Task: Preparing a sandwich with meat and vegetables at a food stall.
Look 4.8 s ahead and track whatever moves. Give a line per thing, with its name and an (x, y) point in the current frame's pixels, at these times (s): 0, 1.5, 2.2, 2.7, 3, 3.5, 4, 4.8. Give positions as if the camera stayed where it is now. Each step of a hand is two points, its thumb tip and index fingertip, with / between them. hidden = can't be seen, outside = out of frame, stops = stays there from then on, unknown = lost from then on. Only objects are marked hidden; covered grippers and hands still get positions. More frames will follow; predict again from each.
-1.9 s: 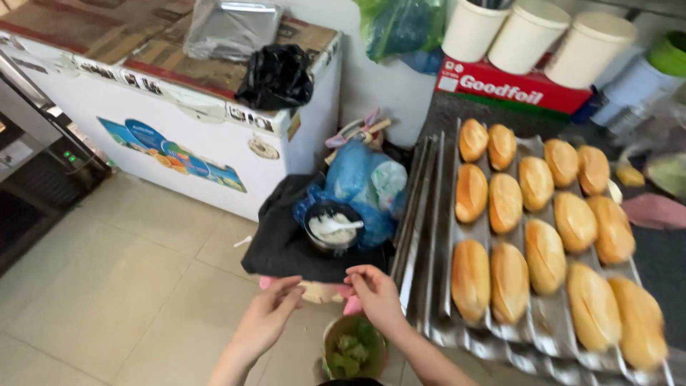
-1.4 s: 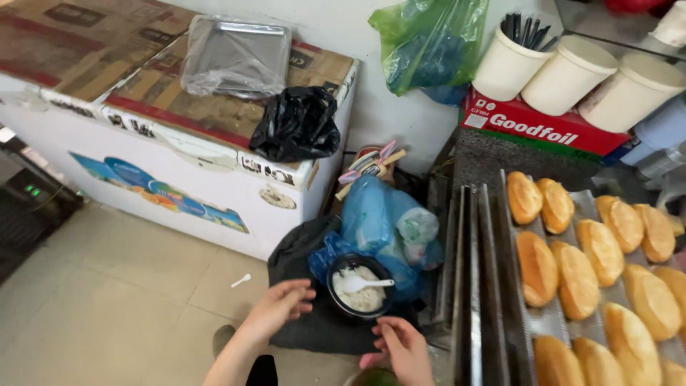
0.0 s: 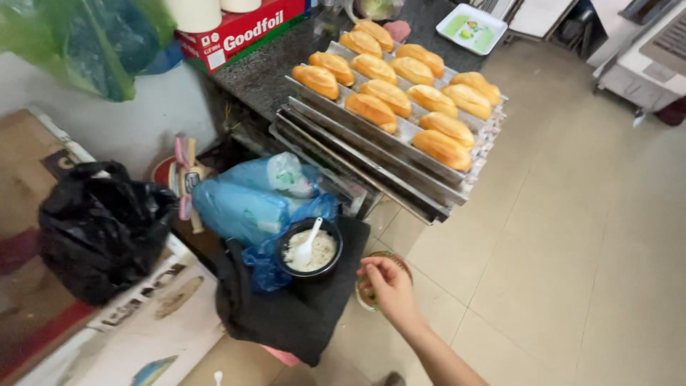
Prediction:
rectangular metal tray: hidden (345, 277) outside outside outside (633, 94) (507, 95) (446, 76)
clear plastic bag: hidden (324, 280) outside outside outside (635, 84) (562, 6) (437, 10)
left hand: (33, 145)/(50, 154) outside (540, 279)/(485, 260) (571, 209)/(539, 189) (568, 167)/(548, 175) (537, 124)/(527, 134) (487, 124)/(482, 132) (471, 104)/(464, 109)
right hand: (371, 266)/(364, 263) (458, 280)/(442, 268) outside outside outside outside/(674, 117) outside/(589, 10) (475, 13)/(477, 18)

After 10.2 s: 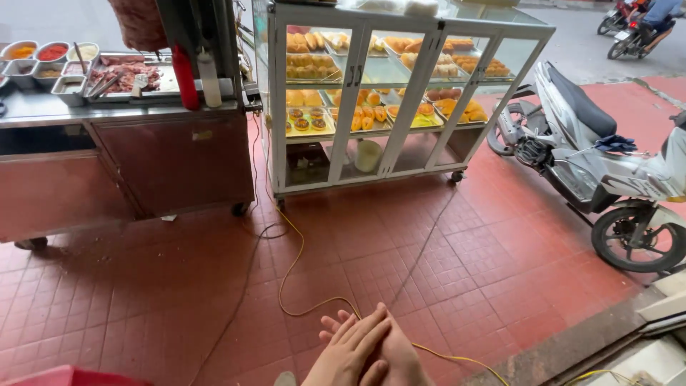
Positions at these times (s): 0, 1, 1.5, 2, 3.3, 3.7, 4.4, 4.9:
baguette sandwich: hidden outside outside hidden (142, 104) (111, 80) (99, 59) (111, 73)
white squeeze bottle: (209, 78) (209, 78) (209, 78) (209, 78) (211, 77) (204, 67) (112, 17) (105, 10)
left hand: (383, 370)/(379, 321) (315, 12)/(314, 0) outside unknown
right hand: (381, 308)/(341, 315) (356, 91)/(353, 87) (356, 97)/(354, 93) (342, 110)/(339, 107) (217, 79)/(204, 86) (214, 67)/(208, 73) (138, 42)/(150, 33) (140, 19)/(148, 8)

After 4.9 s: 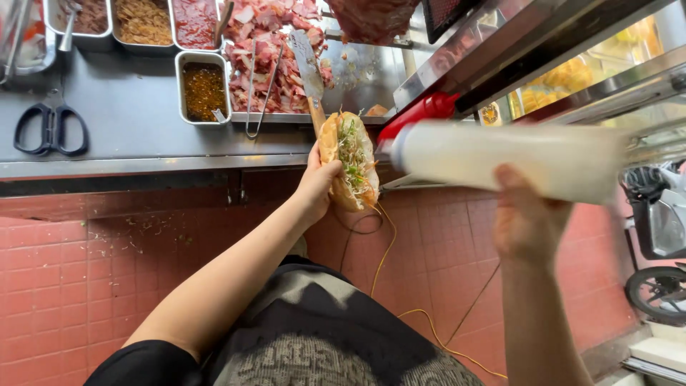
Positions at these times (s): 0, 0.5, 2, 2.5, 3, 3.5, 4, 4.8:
baguette sandwich: (349, 161) (357, 163) (280, 139) (123, 117) (89, 103) (107, 97) (129, 70) (123, 93)
white squeeze bottle: (504, 159) (469, 151) (466, 110) stops
metal sauce spoon: (218, 114) (218, 114) (218, 114) (218, 114) (217, 112) (206, 100) (144, 73) (189, 76)
left hand: (341, 165)/(332, 131) (348, 169)/(338, 131) (255, 164)/(262, 138) (103, 145)/(127, 120) (72, 130)/(105, 112) (96, 123)/(114, 95) (129, 97)/(141, 65) (111, 123)/(128, 93)
right hand: (541, 166)/(577, 142) (463, 156)/(504, 126) (437, 127)/(424, 126) (250, 125)/(258, 129) (228, 122)/(244, 130) (233, 135)/(243, 144) (203, 120)/(217, 127) (231, 118)/(241, 127)

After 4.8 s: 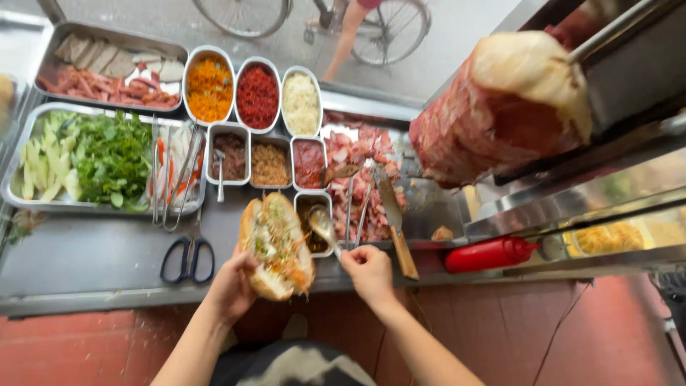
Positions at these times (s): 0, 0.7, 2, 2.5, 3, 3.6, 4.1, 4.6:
baguette sandwich: (277, 247) (245, 251) (277, 260) (309, 255) (356, 233) (316, 238) (318, 251) (337, 224)
metal sauce spoon: (327, 232) (320, 243) (331, 246) hidden hidden hidden hidden hidden
metal serving tongs: (357, 214) (357, 214) (373, 201) (386, 217) (375, 254) (402, 219) (391, 226) (387, 243)
portion of sliced meat: hidden hidden hidden hidden (356, 214) (309, 230) (313, 243) (331, 214)
left hand: (255, 265)/(261, 233) (223, 270)/(231, 247) (255, 281)/(267, 254) (291, 271)/(297, 245) (342, 248)/(340, 209) (300, 257)/(302, 224) (299, 270)/(304, 234) (320, 239)/(323, 207)
right hand: (342, 256)/(348, 262) (330, 242)/(338, 247) (377, 223)/(383, 208) (392, 238)/(392, 225) (382, 290)/(392, 261) (406, 251)/(419, 234) (394, 245)/(399, 230) (400, 276)/(405, 249)

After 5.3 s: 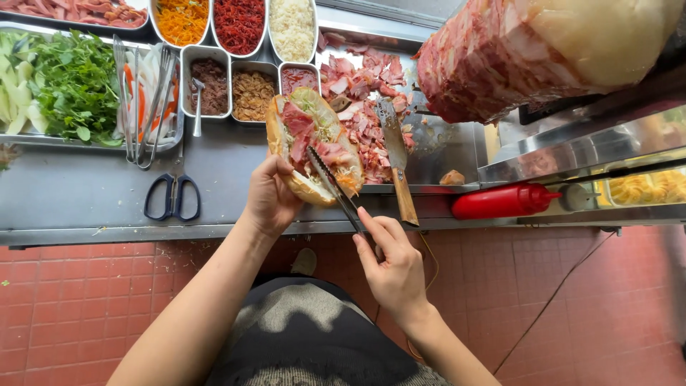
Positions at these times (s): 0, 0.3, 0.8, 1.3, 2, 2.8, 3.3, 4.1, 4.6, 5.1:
baguette sandwich: (313, 146) (303, 144) (289, 154) (280, 158) (235, 175) (259, 237) (272, 292) (225, 315) (198, 356) (188, 385)
metal serving tongs: (343, 200) (347, 201) (350, 203) (327, 175) (285, 204) (311, 241) (375, 299) (359, 340) (293, 372) outside
portion of sliced meat: (298, 129) (289, 127) (280, 129) (267, 138) (222, 155) (237, 222) (250, 291) (197, 316) (164, 361) (154, 383)
portion of sliced meat: (331, 154) (324, 159) (294, 175) (290, 178) (249, 194) (276, 249) (295, 302) (245, 351) (221, 361) outside
left hand: (292, 165)/(313, 128) (279, 160)/(302, 128) (256, 155)/(291, 136) (248, 169)/(279, 142) (205, 199)/(235, 153) (235, 269)/(252, 213) (217, 350)/(241, 274) (178, 360)/(193, 308) outside/(169, 346) outside/(167, 352)
right hand: (357, 238)/(363, 208) (363, 244)/(368, 207) (376, 241)/(373, 203) (346, 215)/(348, 182) (306, 255)/(311, 215) (338, 277)/(333, 241) (409, 322)/(392, 295) (402, 367)/(377, 331) outside/(324, 362) outside

